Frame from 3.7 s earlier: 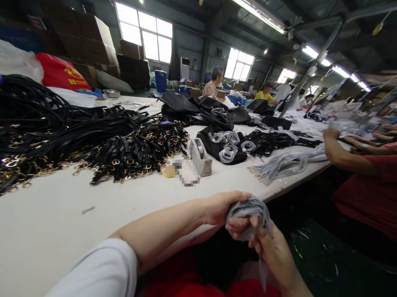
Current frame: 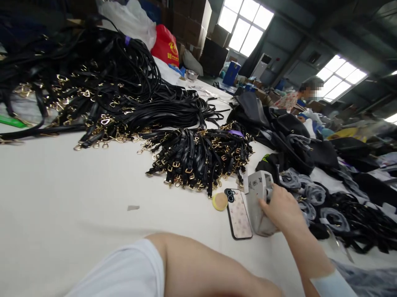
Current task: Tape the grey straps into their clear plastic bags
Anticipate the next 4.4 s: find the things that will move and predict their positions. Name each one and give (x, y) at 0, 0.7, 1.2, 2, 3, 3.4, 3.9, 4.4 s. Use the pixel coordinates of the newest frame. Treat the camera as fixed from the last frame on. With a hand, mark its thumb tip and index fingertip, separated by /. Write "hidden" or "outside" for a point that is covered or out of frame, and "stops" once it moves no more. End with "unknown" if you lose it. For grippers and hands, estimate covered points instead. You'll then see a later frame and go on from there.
grey tape dispenser: (261, 203) (272, 225) (275, 238) (280, 235) stops
white paper strip: (246, 183) (246, 183) (246, 183) (255, 184) outside outside (316, 291) (311, 284)
right hand: (260, 198)/(271, 190) (276, 238)/(285, 246) (265, 217)/(266, 206) (251, 192)/(255, 195) outside outside outside/(295, 293) outside/(298, 292)

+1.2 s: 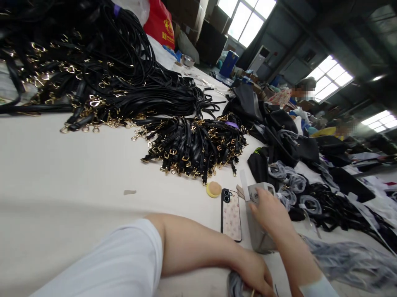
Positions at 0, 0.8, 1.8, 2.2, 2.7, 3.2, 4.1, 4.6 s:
coiled grey strap in clear plastic: (236, 285) (237, 283) outside outside outside outside (260, 284) (259, 284)
white paper strip: (244, 184) (247, 173) (292, 259) (286, 263) (289, 259) (287, 253) (289, 259) (284, 256)
left hand: outside outside outside outside outside outside (284, 278)/(278, 273) (283, 276)/(276, 272)
right hand: (254, 202)/(255, 192) (242, 180)/(246, 183) outside/(298, 276) (291, 292)/(287, 285) (273, 267)/(273, 261) (275, 266)/(276, 261) (303, 286)/(298, 281) (292, 277)/(287, 275)

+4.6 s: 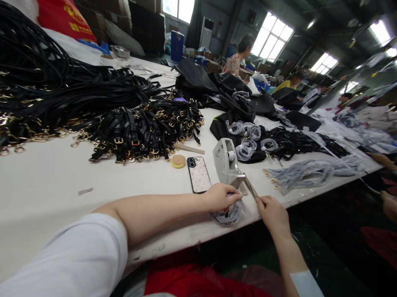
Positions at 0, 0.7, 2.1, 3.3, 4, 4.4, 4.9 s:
coiled grey strap in clear plastic: (227, 212) (226, 209) (234, 227) (241, 235) (225, 215) (228, 226) (228, 225)
white paper strip: (251, 188) (266, 192) (248, 214) (252, 219) (244, 209) (243, 220) (243, 220)
piece of clear tape: hidden hidden hidden hidden hidden (231, 175) (244, 183)
left hand: (241, 198)/(240, 198) (237, 192)/(235, 194) (249, 203)/(238, 217) (255, 229)/(252, 211) (246, 203)/(247, 210) (239, 219)/(249, 226) (238, 219)/(248, 223)
right hand: (258, 199)/(257, 200) (281, 206)/(278, 206) (254, 208)/(252, 217) (250, 220)/(248, 221) (256, 214)/(245, 202) (240, 168)/(235, 172) (244, 187)/(243, 191)

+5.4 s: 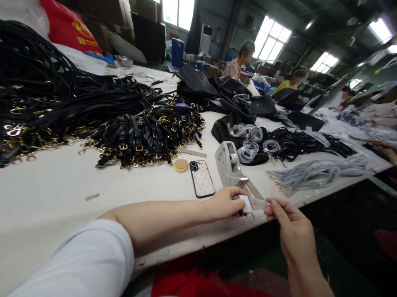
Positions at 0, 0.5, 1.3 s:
coiled grey strap in clear plastic: (239, 207) (240, 210) (249, 219)
white paper strip: (246, 204) (246, 206) (251, 211)
piece of clear tape: (259, 204) (255, 204) (262, 214)
left hand: (242, 208)/(251, 201) (244, 201)/(249, 201) (258, 218)/(262, 207)
right hand: (271, 203)/(267, 201) (245, 211)/(243, 222) (243, 215)/(247, 233)

